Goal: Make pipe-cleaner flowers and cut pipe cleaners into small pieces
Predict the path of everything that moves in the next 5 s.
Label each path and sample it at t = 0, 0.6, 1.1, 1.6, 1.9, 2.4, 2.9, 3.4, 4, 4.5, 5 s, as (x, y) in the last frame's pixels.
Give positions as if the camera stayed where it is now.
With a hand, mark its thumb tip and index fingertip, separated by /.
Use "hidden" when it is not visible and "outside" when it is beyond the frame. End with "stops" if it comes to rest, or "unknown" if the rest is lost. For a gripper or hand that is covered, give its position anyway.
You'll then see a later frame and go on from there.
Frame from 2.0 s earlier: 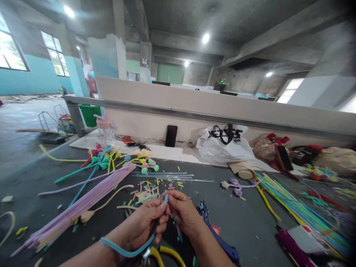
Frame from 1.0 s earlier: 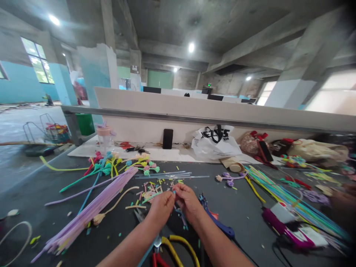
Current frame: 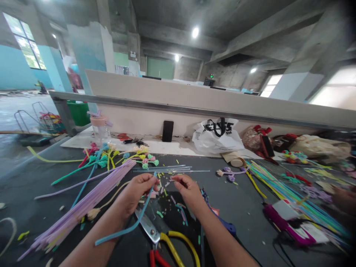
light blue pipe cleaner: (137, 223) (132, 215) (158, 227) (160, 228) (161, 229) (163, 228) (151, 225) (163, 251) (166, 235) (166, 235) (161, 244)
left hand: (159, 178)/(158, 185) (150, 173)/(150, 178) (172, 186)/(173, 191) (172, 189)/(172, 194) (172, 192)/(170, 198) (174, 193)/(171, 198) (166, 186)/(165, 191) (178, 217)/(180, 215) (136, 172)/(136, 174) (150, 186)/(152, 190) (169, 207)/(166, 210)
right hand: (174, 183)/(171, 180) (175, 199)/(174, 200) (177, 186)/(174, 184) (174, 194)/(169, 198) (172, 185)/(167, 187) (172, 186)/(173, 190) (186, 174)/(186, 167) (183, 183)/(181, 177) (185, 187)/(180, 182) (180, 197)/(172, 196) (175, 197)/(172, 196)

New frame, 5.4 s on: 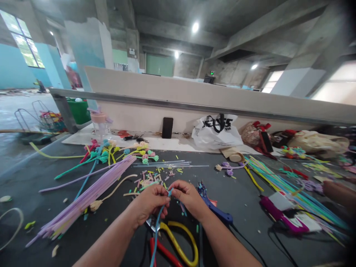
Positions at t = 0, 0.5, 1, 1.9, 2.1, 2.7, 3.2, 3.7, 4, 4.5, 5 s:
light blue pipe cleaner: (157, 228) (149, 229) (142, 231) (142, 217) (143, 217) (148, 217) (149, 216) (149, 216) (149, 216) (157, 231) (165, 239)
blue hot glue gun: (211, 205) (211, 205) (202, 199) (192, 168) (191, 169) (195, 179) (195, 181) (186, 179) (186, 180) (187, 177) (184, 178)
left hand: (174, 199)/(168, 198) (175, 193)/(168, 200) (167, 188)/(163, 195) (158, 179)/(155, 186) (158, 178)/(155, 185) (161, 180)/(158, 187) (160, 179)/(158, 185) (160, 180)/(158, 186) (159, 180)/(157, 185) (176, 197)/(172, 201) (189, 209)/(180, 216)
right hand: (171, 192)/(169, 191) (173, 187)/(172, 189) (218, 219)/(205, 193) (190, 169)/(187, 166) (187, 176)/(183, 169) (189, 185)/(185, 183) (189, 185)/(183, 183) (194, 186)/(188, 176) (191, 186)/(186, 177) (194, 185)/(190, 173) (192, 185)/(187, 175)

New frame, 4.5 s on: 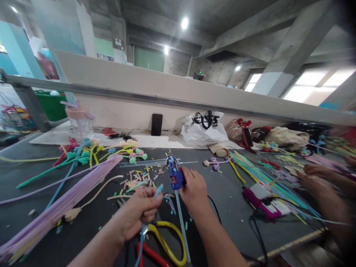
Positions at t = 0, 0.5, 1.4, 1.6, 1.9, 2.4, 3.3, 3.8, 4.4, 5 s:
light blue pipe cleaner: (143, 236) (151, 243) (139, 216) (140, 215) (142, 218) (141, 219) (139, 222) (137, 219) (134, 220) (135, 217)
blue hot glue gun: (175, 174) (172, 176) (183, 178) (180, 180) (176, 182) (174, 183) (175, 181) (178, 184) (193, 187) (193, 187)
left hand: (164, 197)/(159, 200) (177, 208)/(169, 215) (146, 175)/(144, 181) (145, 173)/(142, 180) (146, 174)/(143, 181) (146, 174)/(143, 181) (145, 175)/(142, 182) (141, 175)/(141, 180) (138, 173)/(137, 179) (139, 173)/(137, 181)
right hand: (183, 181)/(179, 170) (181, 181)/(176, 172) (173, 186)/(172, 180) unknown

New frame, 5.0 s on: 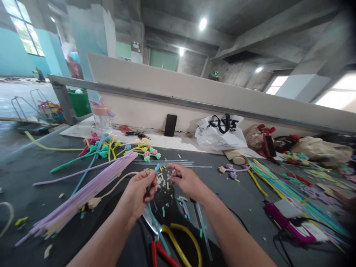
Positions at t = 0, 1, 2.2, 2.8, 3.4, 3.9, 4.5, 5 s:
small lilac pipe cleaner piece: (168, 168) (165, 175) stops
left hand: (157, 172)/(154, 180) (163, 176)/(161, 182) (165, 175)/(160, 183) (164, 175)/(162, 183) stops
right hand: (171, 178)/(167, 175) (166, 170)/(168, 170) (167, 168)/(164, 169) (167, 170)/(167, 173) stops

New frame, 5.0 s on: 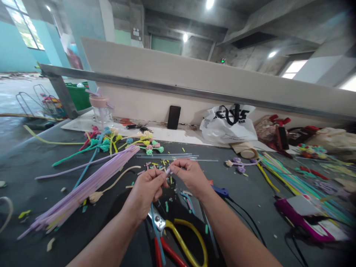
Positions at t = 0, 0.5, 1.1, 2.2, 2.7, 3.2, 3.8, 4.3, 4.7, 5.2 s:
light blue pipe cleaner: (152, 214) (152, 213) (154, 216) (162, 221) (163, 225) (163, 225) (162, 224) (158, 210) (154, 210) (154, 212)
blue hot glue gun: (217, 191) (217, 191) (201, 184) (198, 196) (196, 197) (196, 196) (198, 196) (212, 187) (218, 184) (228, 189)
small lilac pipe cleaner piece: (168, 171) (168, 169) (167, 170) (164, 166) (165, 167) (166, 168) (167, 167) (164, 164) (156, 163) (158, 163)
left hand: (168, 173)/(166, 181) (168, 172)/(164, 181) (168, 174)/(164, 181) (167, 173)/(167, 180) (167, 175)/(168, 182) (167, 174)/(169, 183) (168, 175)/(169, 183) (166, 169)/(165, 176) (164, 170)/(160, 174) (167, 172)/(163, 176)
right hand: (171, 167)/(169, 170) (184, 158)/(181, 154) (215, 197)/(207, 182) (186, 196)/(190, 199) stops

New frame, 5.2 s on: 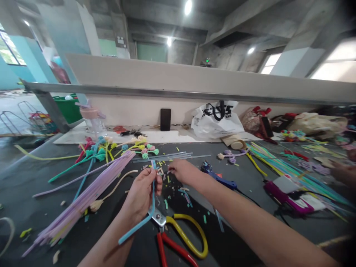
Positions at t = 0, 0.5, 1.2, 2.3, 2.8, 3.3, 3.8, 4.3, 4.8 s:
light blue pipe cleaner: (153, 208) (153, 215) (151, 219) stops
small lilac pipe cleaner piece: (152, 164) (160, 167) (169, 175) (172, 179) stops
small pale pink pipe cleaner piece: hidden (172, 166) (176, 177) (174, 182) stops
left hand: (161, 171)/(158, 176) (163, 173)/(162, 180) (170, 180)/(167, 186) (172, 185)/(170, 188) (171, 186)/(171, 188) stops
right hand: (174, 171)/(170, 172) (176, 167)/(172, 168) (179, 177)/(180, 179) (178, 179)/(178, 180) (176, 180)/(177, 180) (176, 180)/(178, 181) (177, 179)/(176, 176) (174, 182)/(172, 177) (174, 182)/(173, 179)

